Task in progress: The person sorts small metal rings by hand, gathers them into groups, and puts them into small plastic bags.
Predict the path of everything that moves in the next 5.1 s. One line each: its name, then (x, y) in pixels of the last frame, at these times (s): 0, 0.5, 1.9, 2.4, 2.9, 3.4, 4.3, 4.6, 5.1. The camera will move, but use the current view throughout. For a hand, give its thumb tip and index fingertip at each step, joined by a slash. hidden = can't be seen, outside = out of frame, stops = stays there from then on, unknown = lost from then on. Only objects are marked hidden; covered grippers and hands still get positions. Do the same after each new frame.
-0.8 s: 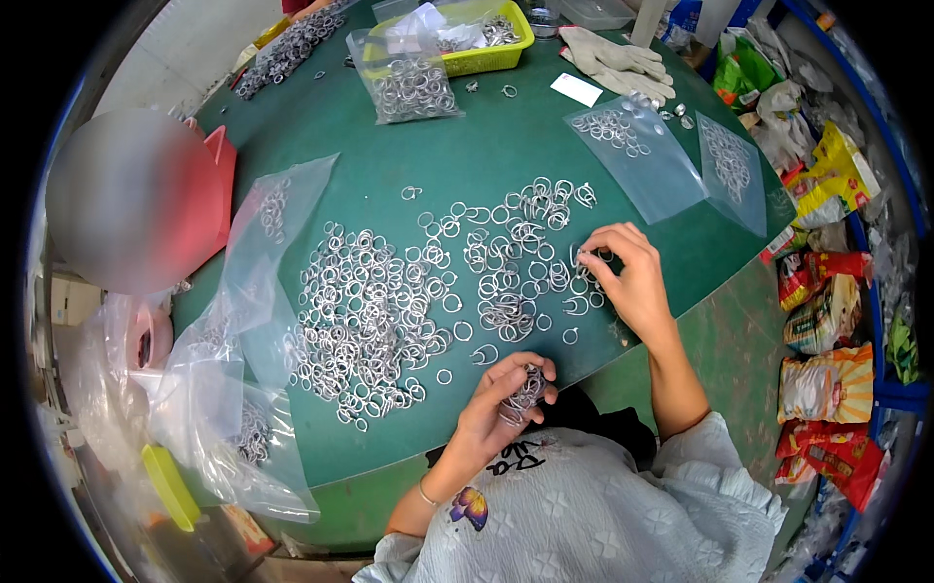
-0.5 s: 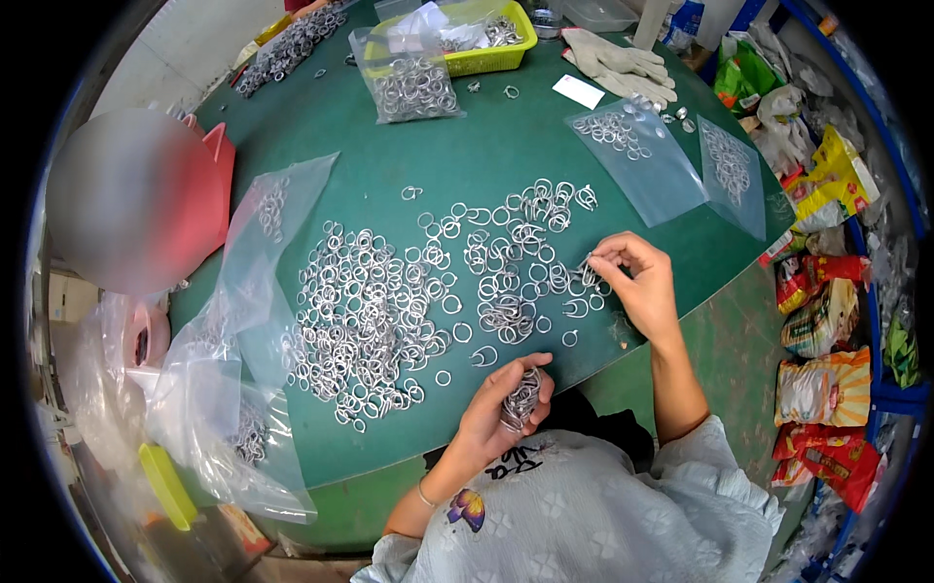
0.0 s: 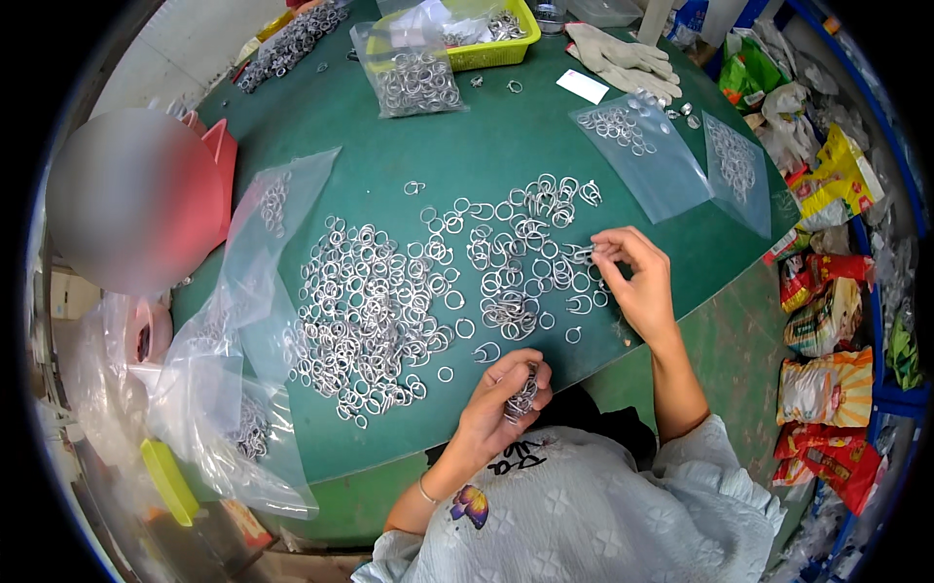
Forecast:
bunch of small metal rings: (521, 395) (520, 394) (516, 374) (519, 380) (515, 376) (516, 371) (505, 357) (426, 387) (239, 448)
left hand: (516, 365)/(538, 359) (524, 363)/(537, 357) (492, 337)/(531, 340) (496, 350)/(537, 342) (497, 345)/(532, 334) (495, 339)/(528, 327) (471, 328)/(504, 305) (391, 366)/(408, 345) (223, 473)/(218, 463)
right hand: (601, 252)/(599, 242) (588, 273)/(588, 259) (557, 341)/(544, 338) (585, 257)/(584, 244) (561, 319)/(556, 300) (579, 275)/(576, 259) (533, 349)/(525, 341) (543, 323)/(539, 321) (529, 334)/(523, 331)

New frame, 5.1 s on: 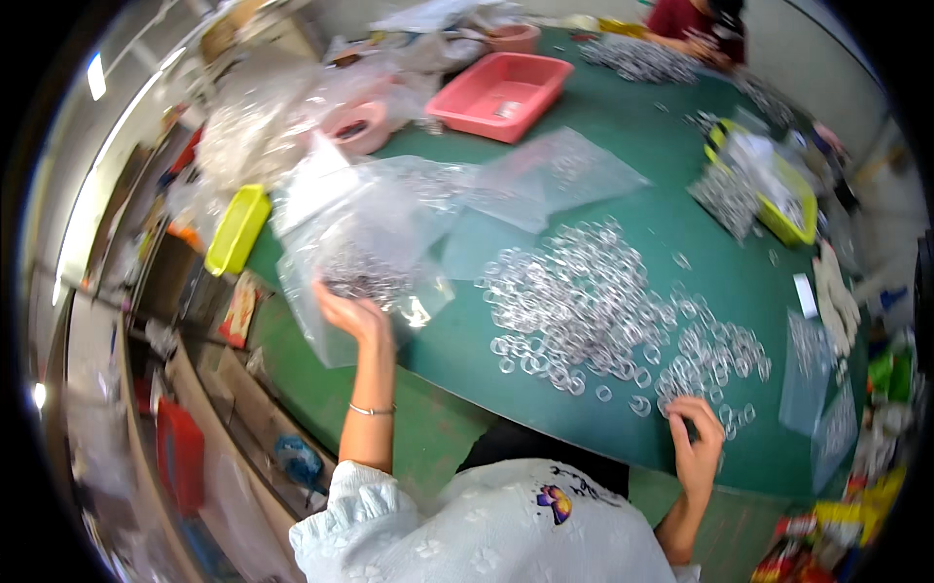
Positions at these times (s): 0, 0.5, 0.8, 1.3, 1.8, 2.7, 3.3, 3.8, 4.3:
loose cluster of metal rings: (683, 379) (683, 379) (681, 384) (608, 348) (592, 368) (563, 360) (561, 359) (622, 359) hidden
a few small metal rings: hidden hidden hidden hidden hidden hidden (522, 354) (549, 366) (636, 394)
left hand: (324, 281)/(325, 269) (368, 268)/(350, 254) (380, 285)/(360, 266) (512, 363)/(507, 329) (558, 386)/(572, 378) (541, 367)/(545, 359) (530, 362)/(530, 353) (550, 369)/(554, 358) (644, 375)/(656, 388)
right hand: (677, 417)/(675, 413) (713, 379)/(723, 356) (683, 365)/(687, 341) (607, 385)/(603, 343) (634, 358)/(633, 322) (602, 377)/(605, 357) (599, 373)/(603, 352) (624, 382)/(628, 373) (731, 367)/(738, 360)

